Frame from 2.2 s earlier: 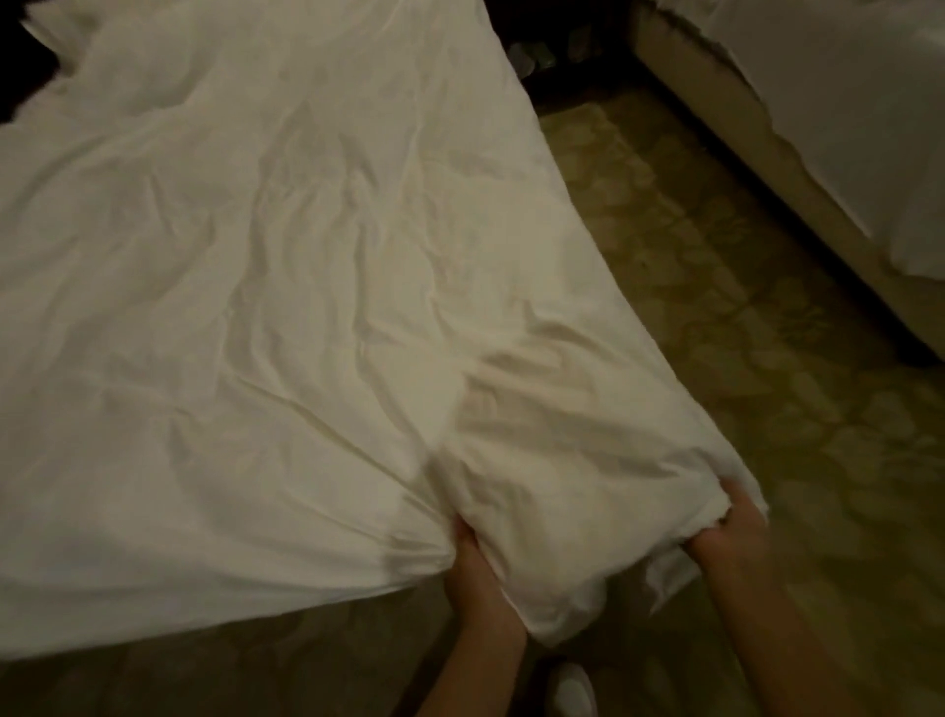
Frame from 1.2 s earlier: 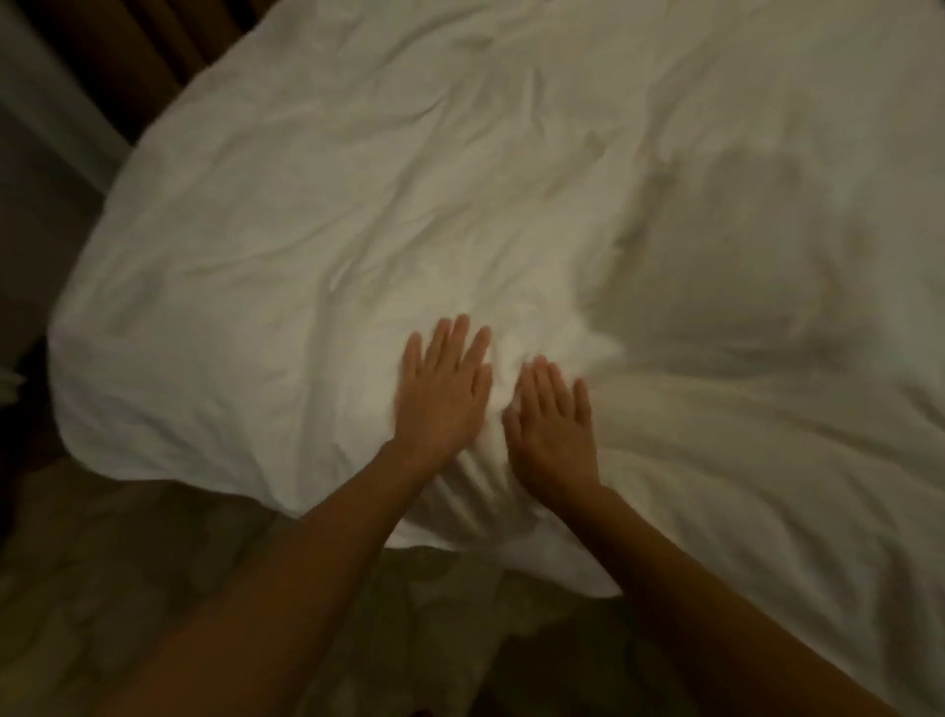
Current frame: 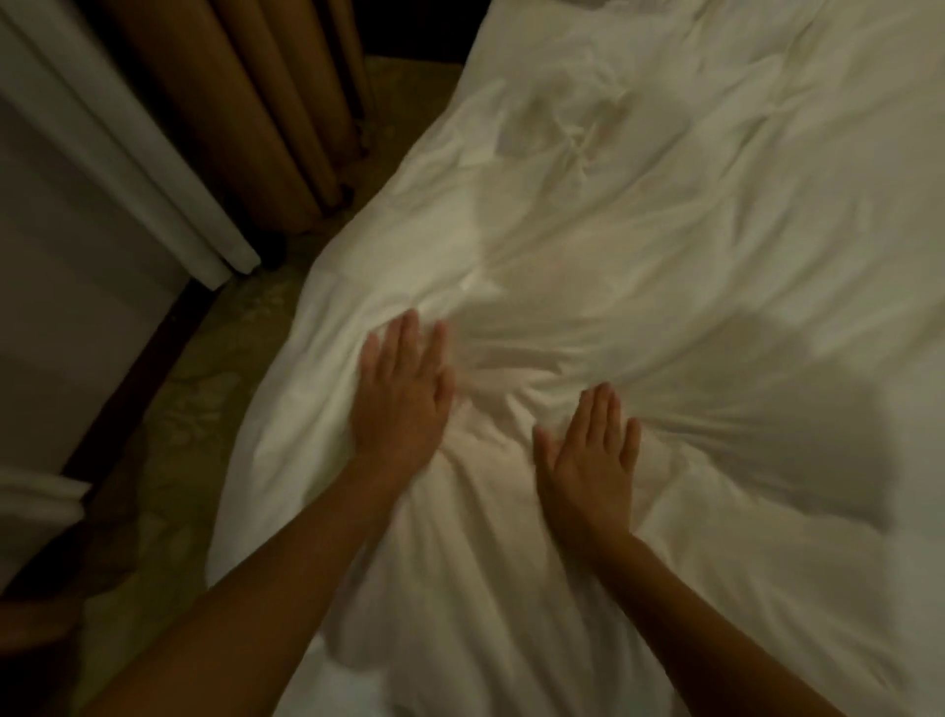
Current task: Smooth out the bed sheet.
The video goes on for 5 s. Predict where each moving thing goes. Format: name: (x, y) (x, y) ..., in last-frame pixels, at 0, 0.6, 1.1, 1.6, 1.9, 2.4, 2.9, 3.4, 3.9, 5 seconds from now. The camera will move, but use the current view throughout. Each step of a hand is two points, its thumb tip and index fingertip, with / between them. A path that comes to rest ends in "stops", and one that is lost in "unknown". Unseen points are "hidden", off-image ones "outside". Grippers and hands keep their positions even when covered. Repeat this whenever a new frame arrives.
white quilt: (620, 355) (512, 335) (427, 324) (466, 323) (517, 279) (605, 131) (649, 56) (673, 46) (706, 58) outside
left hand: (443, 372)/(433, 329) (352, 295)/(329, 300) (256, 266)/(252, 268) (310, 310)/(302, 253) (423, 260)/(453, 255) (511, 114)/(523, 112) (554, 76)/(545, 95) (600, 54)/(598, 72) (647, 55)/(648, 78) outside
right hand: (544, 428)/(593, 391) (411, 352)/(490, 353) (394, 324)/(457, 311) (385, 330)/(432, 310) (428, 285)/(470, 262) (484, 162)/(528, 167) (520, 57)/(571, 69) (538, 88)/(576, 89) (569, 73)/(609, 83) (498, 9)/(504, 23)

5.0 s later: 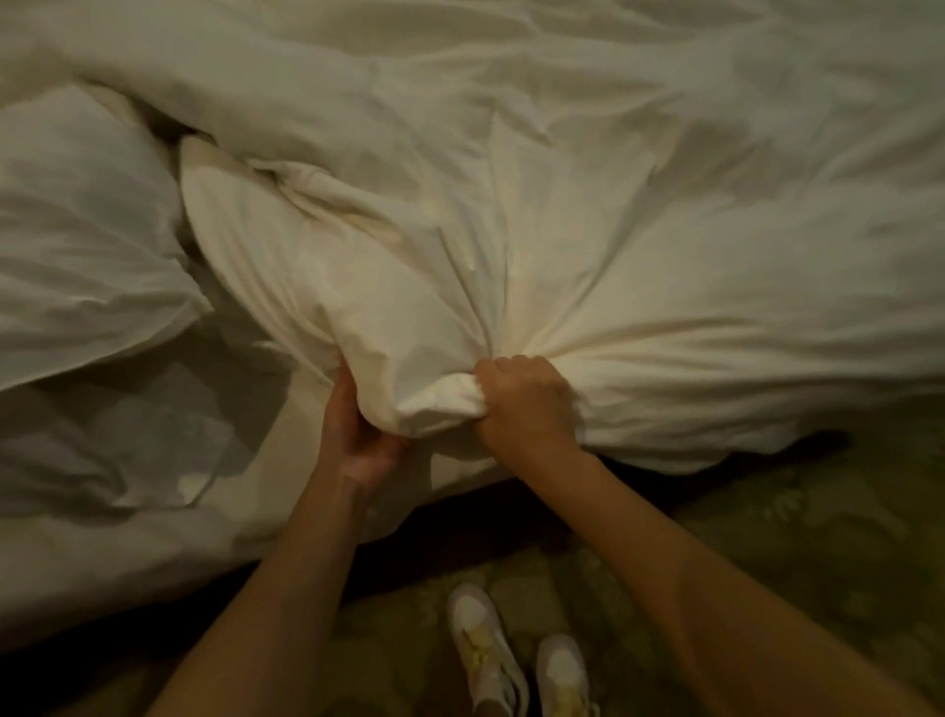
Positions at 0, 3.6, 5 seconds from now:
white quilt: (517, 222) outside outside
left hand: (355, 350)/(415, 349) outside outside
right hand: (491, 405)/(487, 397) outside outside

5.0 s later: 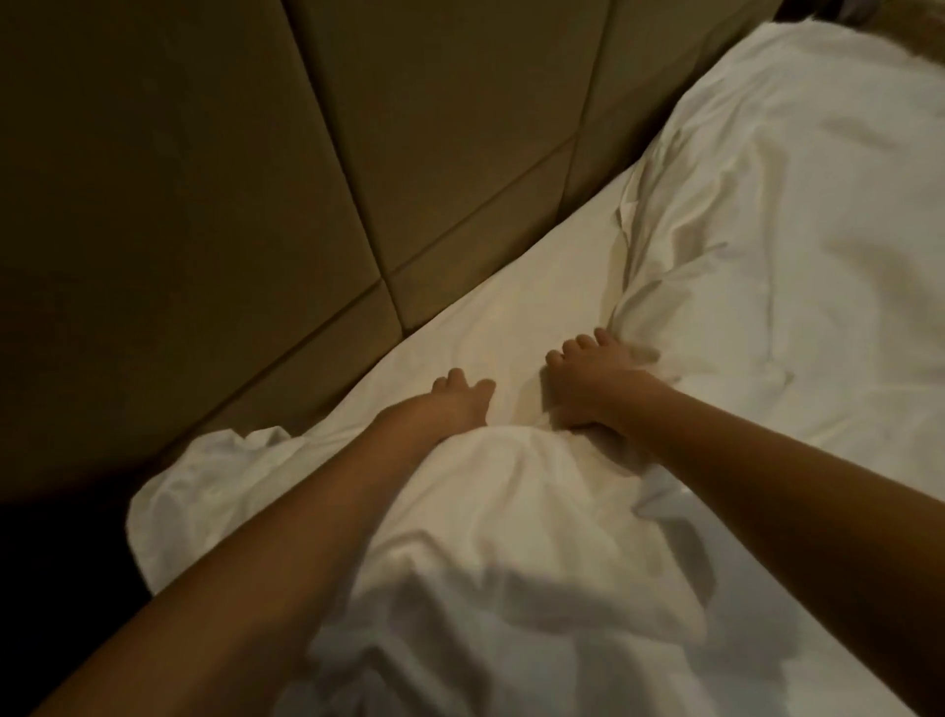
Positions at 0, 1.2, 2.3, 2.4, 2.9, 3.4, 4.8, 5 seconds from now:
white quilt: (694, 384) (559, 375) (529, 449) (542, 467) (506, 550) (516, 507) (555, 642) outside
left hand: (492, 420)/(481, 393) (307, 460)/(286, 427) (280, 578)/(288, 481) (315, 584)/(289, 494) (170, 628)/(183, 585) (270, 581)/(216, 582) outside outside
right hand: (545, 412)/(556, 365) (392, 401)/(383, 368) (330, 459)/(345, 424) (333, 482)/(356, 444) (296, 546)/(325, 466) (300, 541)/(319, 467) (357, 633)/(361, 578) outside

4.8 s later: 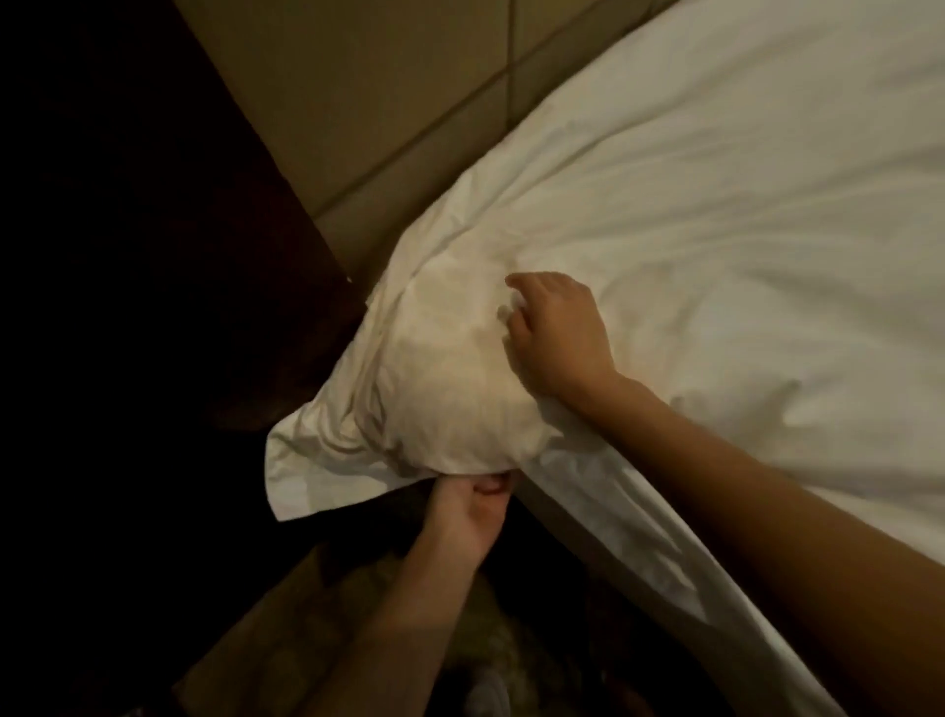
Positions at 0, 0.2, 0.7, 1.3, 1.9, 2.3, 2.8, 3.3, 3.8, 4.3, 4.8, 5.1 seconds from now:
white quilt: (679, 296) (731, 344) (781, 382) (801, 459) (801, 510) (760, 520) (755, 511) (776, 497) (705, 462) (774, 486) outside outside
left hand: (496, 452)/(495, 431) (530, 437)/(539, 422) (479, 393)/(482, 401) (572, 432)/(590, 426) (528, 557)/(524, 547) (513, 520)/(524, 507) (447, 486)/(434, 476) (451, 532)/(439, 546) (508, 381)/(501, 332) (596, 445)/(619, 393) outside outside
right hand: (517, 305)/(512, 278) (581, 385)/(568, 354) (652, 556)/(665, 486) (618, 554)/(611, 553) (572, 654)/(569, 643) (584, 641)/(583, 676) (528, 669)/(522, 682) (565, 662)/(566, 650) (607, 537)/(647, 489) (650, 594)/(667, 542) outside outside

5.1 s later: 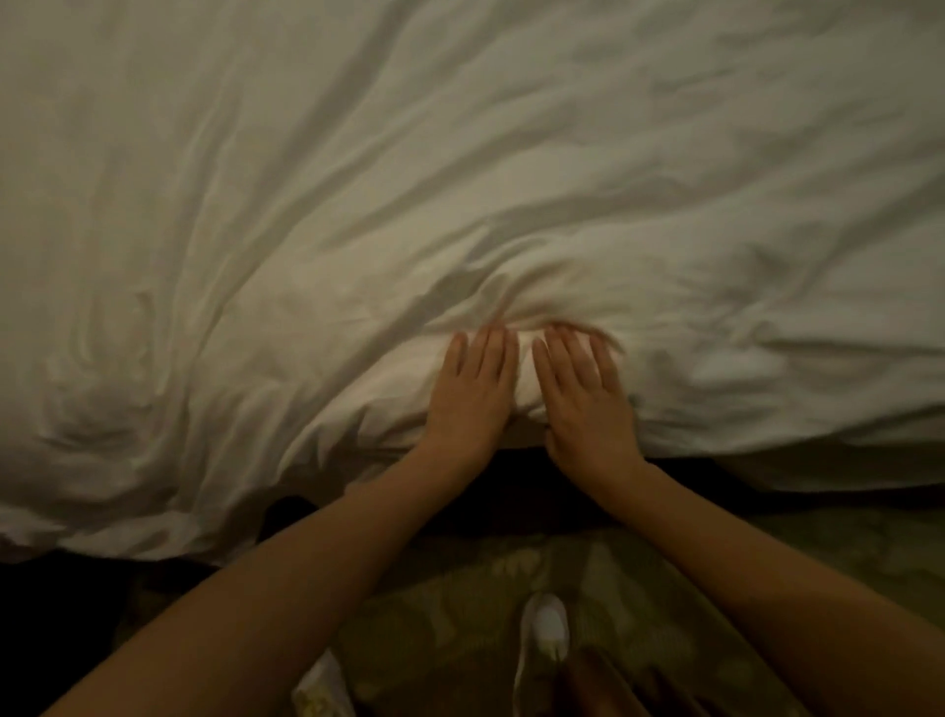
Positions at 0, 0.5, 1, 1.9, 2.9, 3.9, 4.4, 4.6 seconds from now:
white quilt: (472, 237) (504, 254) (542, 260) (738, 245) outside outside outside outside
left hand: (503, 406)/(496, 341) (548, 426)/(526, 435) (559, 499)/(540, 470) (848, 423)/(840, 350) outside outside outside outside
right hand: (561, 431)/(553, 356) (544, 401)/(548, 396) (557, 488)/(557, 465) (869, 424)/(875, 358) outside outside outside outside

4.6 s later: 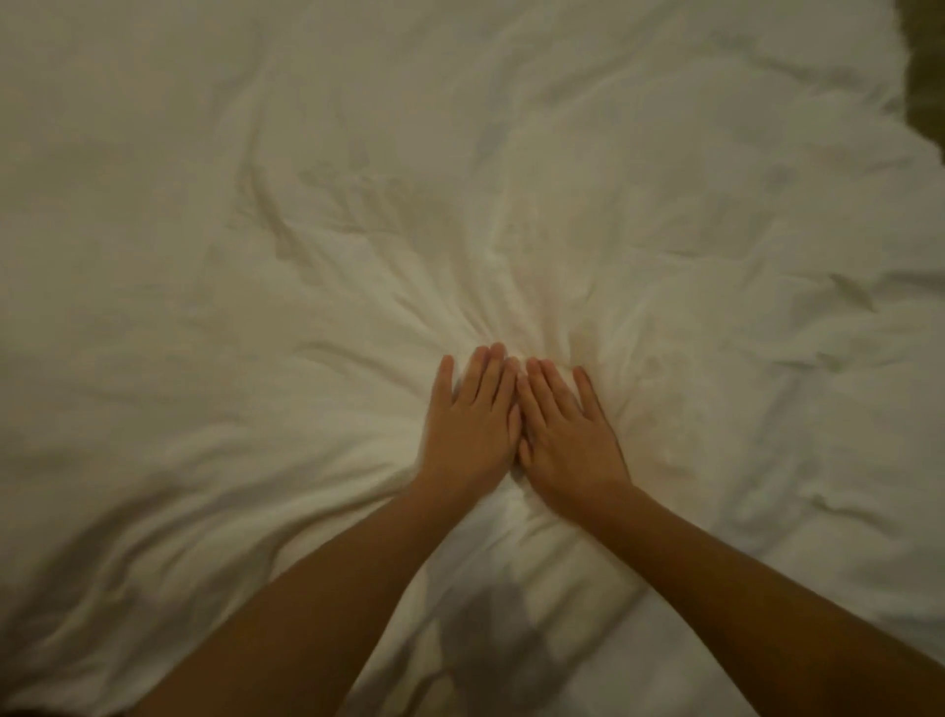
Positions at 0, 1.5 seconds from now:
white quilt: (472, 325) (556, 469)
left hand: (513, 405)/(503, 360) (618, 690)/(599, 643)
right hand: (518, 429)/(524, 375) (668, 686)/(635, 656)

